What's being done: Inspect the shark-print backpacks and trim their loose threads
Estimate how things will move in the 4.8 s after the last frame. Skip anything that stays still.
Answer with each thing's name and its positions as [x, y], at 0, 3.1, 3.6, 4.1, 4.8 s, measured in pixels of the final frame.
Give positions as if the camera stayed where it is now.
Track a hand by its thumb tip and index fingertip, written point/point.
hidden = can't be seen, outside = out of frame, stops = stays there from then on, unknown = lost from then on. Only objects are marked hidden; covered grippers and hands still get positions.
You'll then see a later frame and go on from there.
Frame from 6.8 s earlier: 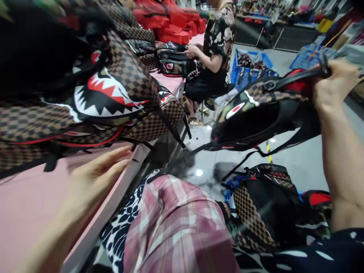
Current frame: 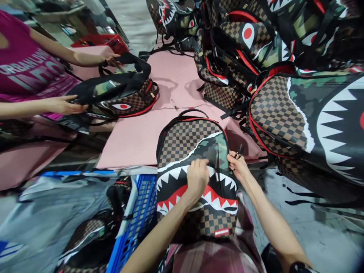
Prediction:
checkered shark-print backpack: [196, 180] [192, 180] [187, 181] [196, 183] [197, 194]
small black thread snips: [238, 152] [243, 141] stops
left hand: [204, 166]/[205, 160] [211, 172]/[218, 173] [203, 163]/[209, 159] [167, 143]/[164, 136] [160, 147]/[161, 145]

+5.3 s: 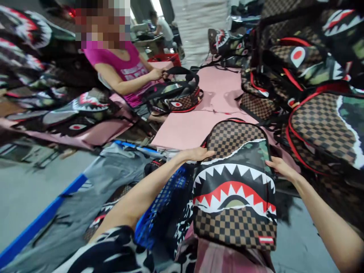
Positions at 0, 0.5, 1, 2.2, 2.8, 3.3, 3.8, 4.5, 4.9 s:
checkered shark-print backpack: [236, 184] [224, 183] [227, 177] [222, 170] [223, 171] [225, 173] [224, 178] [232, 176] [228, 177]
left hand: [214, 155]/[207, 162] [207, 152]/[202, 162] [249, 232]/[256, 225] [249, 235]/[257, 217] [249, 241]/[254, 226] [244, 243]/[252, 238] [190, 142]/[198, 140] [218, 166]/[216, 170] [215, 168]/[213, 170]
right hand: [263, 161]/[261, 162] [260, 216]/[258, 200] [260, 206]/[256, 206] [261, 167]/[246, 158] [261, 188]/[249, 185] [250, 126]/[248, 128] [263, 243]/[252, 255] [265, 154]/[267, 149] [272, 157]/[271, 154]

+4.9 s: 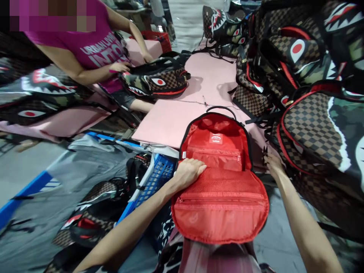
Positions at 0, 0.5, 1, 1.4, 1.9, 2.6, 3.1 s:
checkered shark-print backpack: [219, 174] [223, 188] [220, 189] [227, 187] [227, 184] [223, 180] [223, 183]
small black thread snips: [265, 152] [251, 165] [221, 160] hidden hidden [295, 174] [276, 193]
left hand: [206, 165]/[204, 166] [209, 178]/[206, 177] [200, 178]/[197, 180] [212, 174]/[207, 170] [215, 173]/[208, 169] [215, 172]/[210, 168] unknown
right hand: [265, 155]/[264, 151] [241, 163]/[237, 159] [219, 160]/[219, 161] [227, 161]/[228, 162] [230, 150]/[227, 147] [289, 170]/[281, 166] [268, 184]/[263, 181]

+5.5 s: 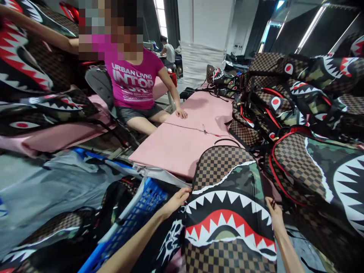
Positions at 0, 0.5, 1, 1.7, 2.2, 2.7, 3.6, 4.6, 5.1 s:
checkered shark-print backpack: [229, 209] [228, 207] [226, 202] [228, 199] [235, 210] [238, 237] [226, 239] [230, 201] [233, 204]
small black thread snips: [273, 203] [245, 256] [227, 262] [229, 267] [258, 261] [303, 254] hidden hidden hidden
left hand: [192, 190]/[194, 190] [191, 193]/[192, 195] [192, 191]/[192, 193] [199, 170]/[198, 174] [207, 187]/[200, 192] [265, 205]/[253, 208] [237, 204]/[252, 180] outside outside
right hand: [265, 199]/[264, 200] [238, 245]/[233, 249] [223, 260]/[215, 260] [229, 271]/[216, 261] [246, 253]/[240, 248] [282, 233]/[275, 229] [236, 253]/[240, 250] outside outside

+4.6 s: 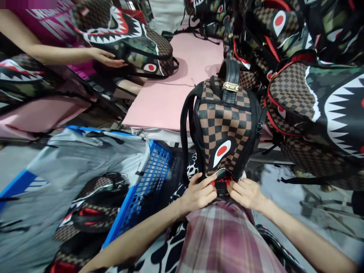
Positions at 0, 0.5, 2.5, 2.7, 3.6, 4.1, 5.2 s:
checkered shark-print backpack: [225, 136] [227, 137] [211, 144] [210, 145] [213, 144] [209, 144] [207, 143]
small black thread snips: hidden hidden hidden hidden hidden [242, 192] [230, 188]
left hand: [211, 189]/[214, 195] [212, 193]/[216, 197] [214, 187]/[209, 192] [214, 186]/[211, 189] [216, 187]/[213, 191] [213, 185]/[209, 187] [212, 187]/[209, 188]
right hand: [231, 188]/[231, 191] [234, 192]/[230, 194] [220, 202]/[221, 206] [221, 201]/[222, 205] [227, 200]/[222, 202] [246, 202]/[241, 186] [233, 193]/[234, 187]

